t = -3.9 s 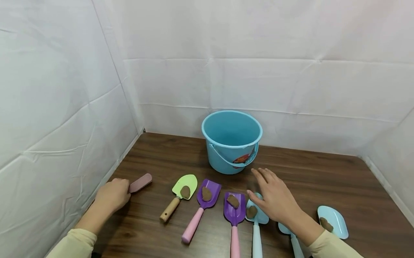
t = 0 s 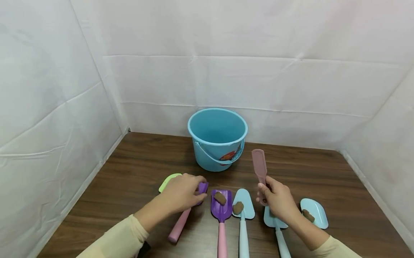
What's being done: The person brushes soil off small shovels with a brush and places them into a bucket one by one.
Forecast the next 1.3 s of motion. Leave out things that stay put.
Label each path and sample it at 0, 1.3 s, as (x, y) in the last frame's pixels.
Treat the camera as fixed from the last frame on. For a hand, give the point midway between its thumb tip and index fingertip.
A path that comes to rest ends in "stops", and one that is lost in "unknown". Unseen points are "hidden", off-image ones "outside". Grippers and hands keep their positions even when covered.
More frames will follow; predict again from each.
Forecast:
green shovel with wooden handle: (167, 184) (164, 196)
left hand: (208, 187) (163, 205)

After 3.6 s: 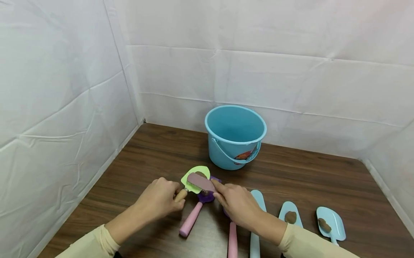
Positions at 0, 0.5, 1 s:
brown soil clump: (201, 174) (206, 175) (221, 170)

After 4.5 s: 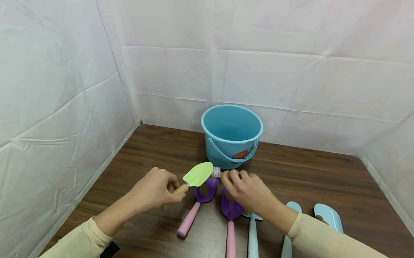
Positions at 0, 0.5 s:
pink scrub brush: (219, 174) (207, 192)
right hand: (229, 176) (220, 191)

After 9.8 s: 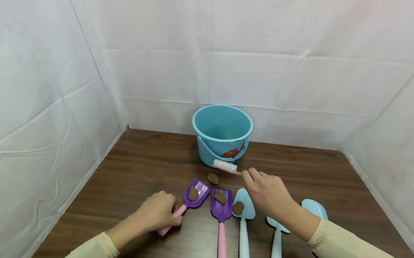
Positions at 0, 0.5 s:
purple shovel with pink handle: (185, 206) (180, 192)
brown soil clump: (193, 193) (190, 179)
left hand: (179, 215) (174, 201)

